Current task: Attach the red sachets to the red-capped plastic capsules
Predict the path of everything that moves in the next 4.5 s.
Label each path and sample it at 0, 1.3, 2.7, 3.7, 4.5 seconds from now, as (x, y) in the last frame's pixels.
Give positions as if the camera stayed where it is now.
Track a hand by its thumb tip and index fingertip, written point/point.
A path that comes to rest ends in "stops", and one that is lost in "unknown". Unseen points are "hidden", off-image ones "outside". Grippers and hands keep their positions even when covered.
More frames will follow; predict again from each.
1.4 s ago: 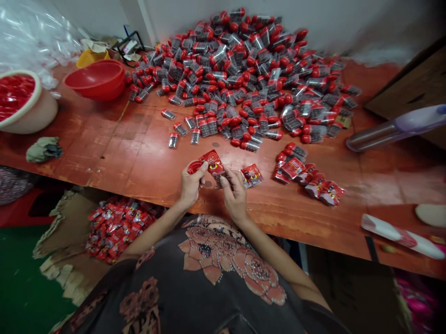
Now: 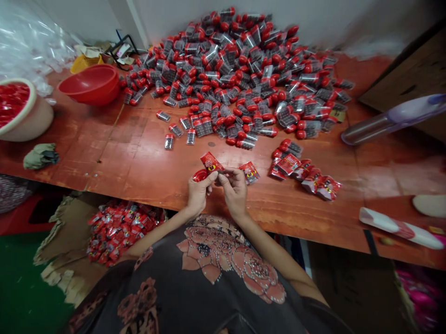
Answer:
bunch of red sachets: (200, 175) (209, 185) (175, 167) (205, 171) (204, 173)
red-capped capsule with sachet: (215, 165) (231, 179) (230, 178) hidden hidden
red-capped plastic capsule: (191, 136) (191, 136) (194, 156) (224, 174) (226, 181)
left hand: (216, 172)/(210, 181) (216, 177)/(214, 174) (182, 162)/(180, 161) (213, 165)/(211, 166) (217, 171)/(214, 171)
right hand: (221, 175)/(225, 171) (235, 186)/(236, 184) (196, 162)/(193, 156) (224, 182)/(224, 170) (227, 185)/(225, 172)

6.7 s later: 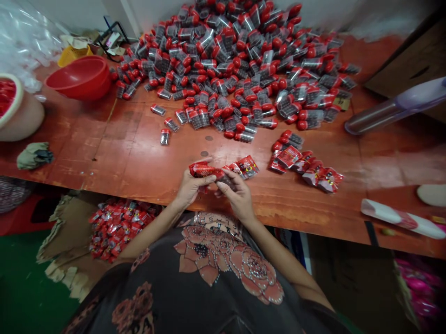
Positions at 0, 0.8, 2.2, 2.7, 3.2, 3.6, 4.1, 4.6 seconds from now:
bunch of red sachets: (199, 169) (191, 167) (198, 173) (198, 187) (199, 191) (199, 195) (198, 191) (198, 186)
red-capped plastic capsule: (222, 176) (217, 173) (218, 184) (219, 191) (219, 193) (219, 190) (216, 185) (233, 170)
left hand: (217, 177)/(211, 161) (209, 165)/(202, 171) (215, 182)/(209, 182) (213, 194)/(209, 191) (218, 199)/(213, 196) (219, 201)/(214, 200) (216, 195)/(213, 194) (205, 177)/(206, 174)
right hand: (219, 184)/(220, 170) (220, 182)/(219, 167) (216, 196)/(217, 179) (219, 204)/(218, 189) (219, 207)/(221, 187) (220, 208)/(223, 190) (219, 200)/(223, 194) (235, 179)/(240, 176)

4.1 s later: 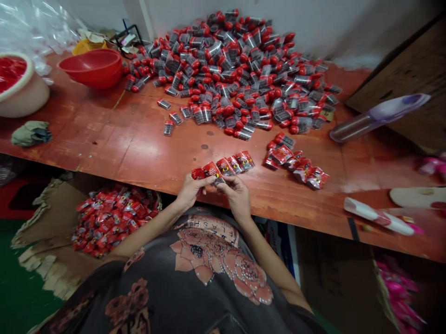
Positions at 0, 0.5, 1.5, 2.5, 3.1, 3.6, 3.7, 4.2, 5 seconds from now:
bunch of red sachets: (199, 173) (198, 171) (151, 158) (195, 164) (196, 167) (197, 168) (198, 168) (198, 163) (196, 160)
red-capped plastic capsule: (215, 173) (231, 163) (236, 163) stops
red-capped plastic capsule: (169, 127) (169, 127) (167, 132) (216, 164) (219, 166) (221, 168) (221, 168) (220, 168) (217, 169)
left hand: (216, 177)/(212, 177) (205, 163)/(206, 161) (156, 152)/(153, 153) (202, 154)/(199, 157) (201, 156)/(199, 158) (203, 157)/(201, 160) (204, 159)/(203, 160) (206, 161)/(204, 160) (211, 165)/(205, 162)
right hand: (218, 183)/(221, 179) (233, 167)/(238, 166) (163, 139)/(163, 132) (213, 168)/(214, 156) (215, 169)/(216, 157) (217, 172)/(220, 159) (218, 172)/(220, 159) (218, 173)/(220, 161) (215, 174)/(214, 162)

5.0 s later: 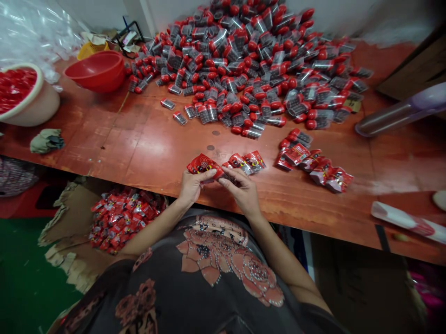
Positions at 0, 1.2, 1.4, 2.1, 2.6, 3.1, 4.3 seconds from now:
left hand: (217, 171)/(210, 167) (221, 173)/(215, 165) (222, 171)/(216, 164) (221, 168)/(216, 167) (222, 167)/(216, 168) (213, 162)/(208, 172) (219, 171)/(211, 177)
right hand: (222, 179)/(220, 167) (220, 181)/(222, 163) (223, 178)/(226, 163) (226, 176)/(232, 160) (225, 178)/(233, 161) (224, 182)/(224, 165) (227, 183)/(231, 165)

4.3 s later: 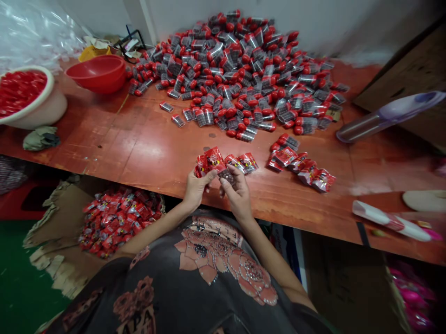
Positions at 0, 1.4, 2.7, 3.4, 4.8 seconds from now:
bunch of red sachets: (201, 166) (204, 167) (199, 160) (197, 154) (202, 160)
red-capped plastic capsule: (220, 168) (222, 171) (217, 175) (219, 169) (226, 177)
left hand: (215, 167)/(208, 174) (220, 170)/(212, 181) (208, 159)/(204, 164) (209, 153)/(208, 160) (223, 168)/(211, 174)

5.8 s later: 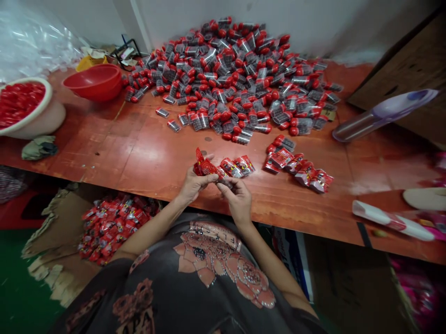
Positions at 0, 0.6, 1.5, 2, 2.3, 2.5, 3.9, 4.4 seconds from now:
bunch of red sachets: (200, 164) (203, 170) (198, 167) (198, 163) (200, 165) (198, 172) (156, 156) (166, 159)
red-capped plastic capsule: (221, 178) (222, 182) (220, 176) (218, 175) (219, 175) (242, 164) (231, 162) (231, 162)
red-capped plastic capsule: (174, 124) (174, 124) (174, 124) (174, 124) (174, 124) (174, 124) (167, 127) (191, 155)
left hand: (219, 175)/(214, 157) (225, 175)/(212, 176) (218, 175)/(208, 179) (215, 169)/(205, 178) (216, 169)/(211, 174) (204, 162)/(206, 162) (158, 151)/(158, 156) (166, 149)/(171, 155)
right hand: (219, 184)/(222, 180) (218, 184)/(221, 182) (217, 187)/(222, 173) (224, 182)/(223, 179) (218, 182)/(221, 168) (240, 171)/(244, 158) (170, 136)/(167, 128) (192, 161)/(191, 153)

